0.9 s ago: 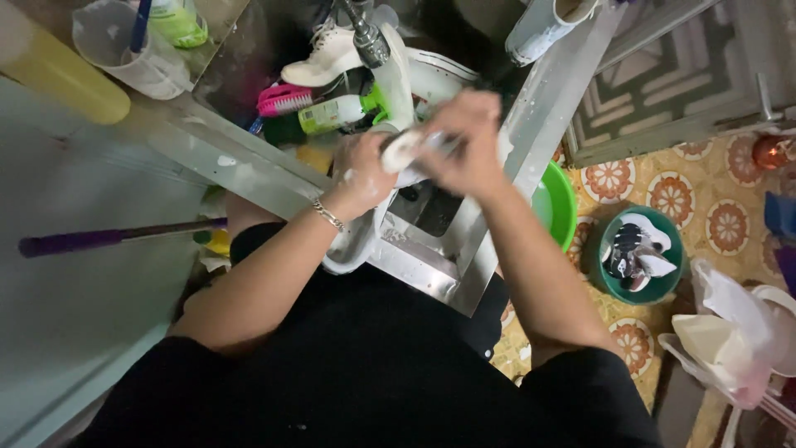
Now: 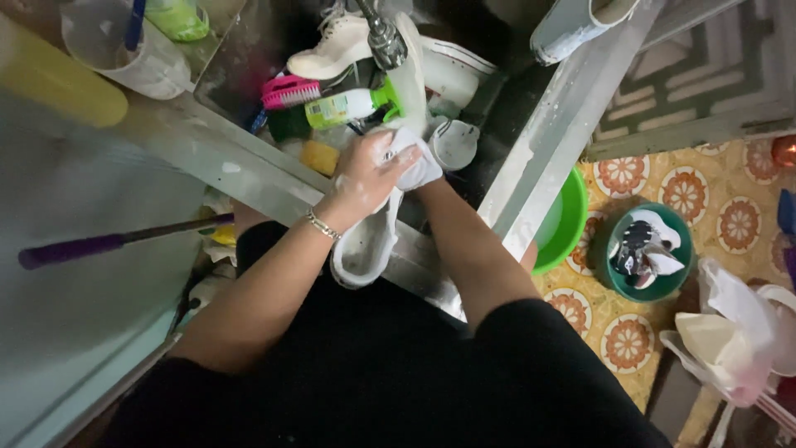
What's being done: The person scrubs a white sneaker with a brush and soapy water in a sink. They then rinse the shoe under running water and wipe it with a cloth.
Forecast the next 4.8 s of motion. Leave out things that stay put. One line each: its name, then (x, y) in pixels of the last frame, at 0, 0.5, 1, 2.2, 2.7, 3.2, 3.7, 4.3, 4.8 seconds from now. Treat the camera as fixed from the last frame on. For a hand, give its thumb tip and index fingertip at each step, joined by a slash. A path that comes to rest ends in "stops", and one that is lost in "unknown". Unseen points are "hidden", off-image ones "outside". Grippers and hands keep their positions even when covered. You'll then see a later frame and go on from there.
white sneaker: (379, 209) (379, 208) (392, 213) (386, 217) (393, 218) (389, 219) (391, 218) (389, 219) (389, 193)
blue scrub brush: hidden hidden (437, 143) (416, 168) (398, 167) (406, 161) (424, 159) (388, 198) (437, 149)
left hand: (425, 146)/(404, 156) (415, 142)/(408, 142) (416, 156)/(408, 170) (425, 155)/(422, 150) (433, 168)/(433, 155) (413, 163)/(409, 143) (408, 162)/(408, 147) (388, 152)/(388, 147) (373, 125)/(366, 130)
right hand: (407, 178)/(416, 167) (398, 203)/(400, 164) (463, 119)/(459, 123) (451, 131)/(450, 155) (444, 117)/(438, 143) (444, 117)/(444, 149) (450, 137)/(449, 162) (421, 156)/(430, 184) (451, 132)/(457, 148)

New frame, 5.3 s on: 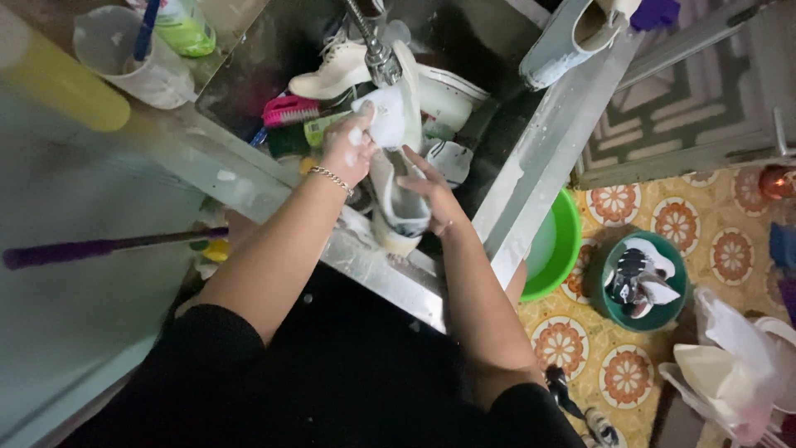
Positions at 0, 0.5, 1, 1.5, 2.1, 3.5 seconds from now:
white sneaker: (394, 172) (401, 161) (407, 163) (406, 163) (403, 160) (410, 133)
left hand: (372, 107)/(369, 119) (390, 112)/(388, 101) (436, 109)/(429, 99) (436, 110)/(430, 97) (411, 87)/(403, 110) (423, 67)/(425, 61)
right hand: (394, 184)/(398, 148) (396, 184)/(424, 134) (411, 196)/(427, 141) (416, 184)/(428, 135) (416, 178)/(424, 131) (417, 144)/(441, 111)

